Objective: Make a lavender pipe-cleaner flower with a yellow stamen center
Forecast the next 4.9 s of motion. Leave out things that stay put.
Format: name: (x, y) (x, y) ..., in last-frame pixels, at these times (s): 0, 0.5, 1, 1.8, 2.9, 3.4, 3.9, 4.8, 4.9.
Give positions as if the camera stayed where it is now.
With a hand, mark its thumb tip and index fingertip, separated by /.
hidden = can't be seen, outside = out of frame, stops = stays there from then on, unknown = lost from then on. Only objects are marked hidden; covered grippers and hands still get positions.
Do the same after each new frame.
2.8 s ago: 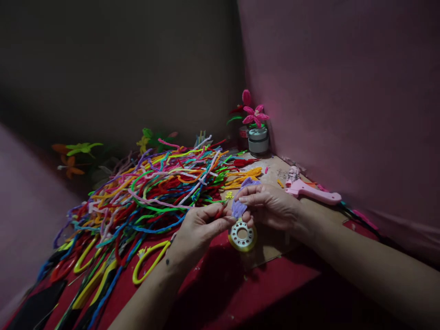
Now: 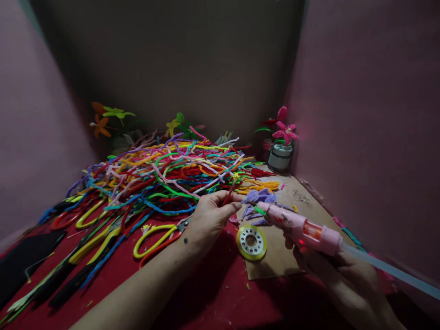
pink hot glue gun: (302, 229) hidden hidden (326, 216) stops
wire stem with yellow stamen: (235, 181) (235, 182) (220, 174) (228, 177) (256, 199) (262, 202) (266, 205) stops
lavender pipe-cleaner petal: (252, 197) (252, 198) (243, 185) (256, 194) (278, 210) (277, 217) stops
left hand: (244, 205)/(245, 204) (243, 205)/(244, 204) (236, 195)/(232, 195) (245, 204)/(242, 203) (254, 209)/(255, 213) (256, 216)/(259, 219) (260, 218)/(261, 221) (258, 218)/(266, 219) (259, 220)/(265, 218)

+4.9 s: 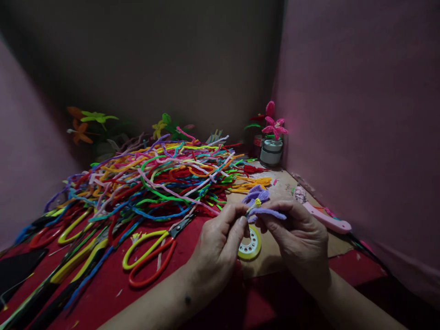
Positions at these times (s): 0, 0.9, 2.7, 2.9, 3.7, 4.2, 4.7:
wire stem with yellow stamen: (257, 204) (252, 204) (215, 191) (217, 191) (218, 194) stops
lavender pipe-cleaner petal: (269, 213) (262, 218) (209, 177) (211, 177) (214, 179) stops
left hand: (249, 220)/(256, 218) (244, 217)/(248, 218) (217, 189)/(219, 197) (220, 190)/(220, 199) (224, 192)/(221, 201) stops
right hand: (263, 219)/(266, 215) (268, 224)/(269, 213) (271, 188)/(264, 190) (275, 185)/(267, 185) (273, 188)/(265, 178) (283, 200)/(262, 189) (272, 193)/(262, 191)

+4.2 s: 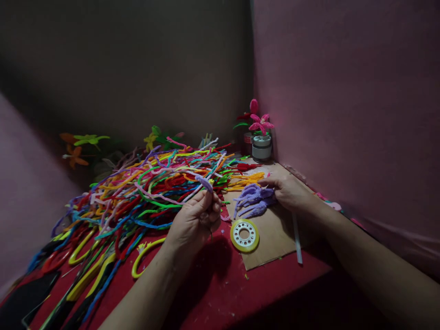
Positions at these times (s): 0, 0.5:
right hand: (276, 192)/(256, 185) (265, 186)/(256, 186)

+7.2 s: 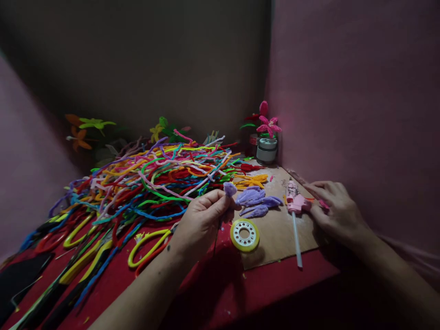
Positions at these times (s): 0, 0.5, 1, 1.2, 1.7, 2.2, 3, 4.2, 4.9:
pink hot glue gun: (297, 201) (313, 200) stops
wire stem with yellow stamen: (224, 198) (239, 196) (248, 198) (249, 202) (248, 204) (250, 206) (255, 206) (218, 182) (218, 181)
lavender pipe-cleaner petal: (230, 189) (231, 197) (240, 196) (241, 200) (235, 199) (239, 201) (247, 199) (201, 181) (206, 176)
lavender pipe-cleaner petal: (249, 196) (264, 209) (259, 210) (257, 211) (255, 212) (255, 212) (257, 212) (217, 170) (216, 170)
lavender pipe-cleaner petal: hidden hidden hidden hidden hidden hidden hidden (272, 200) (253, 200)
left hand: (232, 196)/(235, 206) (236, 204)/(243, 217) (243, 210)/(246, 219) (244, 213)/(244, 217) (242, 214)/(245, 222) (243, 213)/(246, 221) (253, 223)/(256, 227) (225, 195)/(223, 201) (220, 192)/(222, 197)
right hand: (311, 202)/(301, 187) (265, 217)/(259, 216) (274, 208)/(272, 213) (270, 210)/(269, 214) (267, 211)/(263, 215) (268, 212)/(260, 217) (266, 218)/(260, 223) (285, 165)/(282, 167) (248, 198)/(244, 196)

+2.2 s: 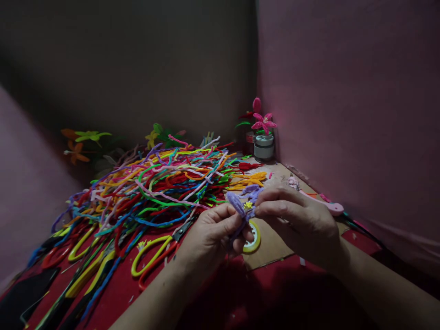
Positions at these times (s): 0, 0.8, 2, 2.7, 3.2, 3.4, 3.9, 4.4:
wire stem with yellow stamen: (247, 207) (252, 207) (212, 186) (213, 184) (212, 183) (212, 183) (218, 187) (222, 190)
lavender pipe-cleaner petal: (236, 203) (243, 200) (195, 187) (201, 181) (200, 180) (200, 180) (206, 186) (210, 189)
lavender pipe-cleaner petal: (252, 214) (254, 213) (210, 173) (210, 174) (209, 173) (209, 174) (215, 178) (219, 179)
lavender pipe-cleaner petal: hidden hidden (268, 199) (252, 199) (256, 173) (256, 173) (244, 175) (258, 178)
left hand: (241, 215)/(245, 223) (250, 224)/(254, 229) (220, 199)/(219, 205) (216, 195)/(218, 201) (215, 195)/(218, 201) (216, 195)/(218, 201) (220, 199)/(224, 204) (227, 202)/(232, 201)
right hand: (265, 213)/(257, 218) (263, 219)/(257, 225) (280, 163)/(277, 165) (247, 197)/(243, 195) (270, 173)/(271, 169) (271, 176)/(273, 170) (257, 192)/(257, 184) (248, 195)/(250, 189)

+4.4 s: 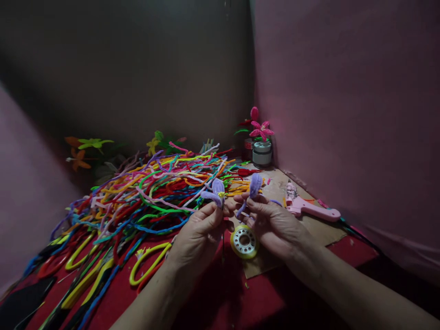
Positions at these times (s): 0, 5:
pink hot glue gun: (301, 206) (308, 200)
lavender pipe-cleaner petal: (256, 185) (248, 199)
right hand: (246, 201)/(248, 196) (320, 212)/(310, 190)

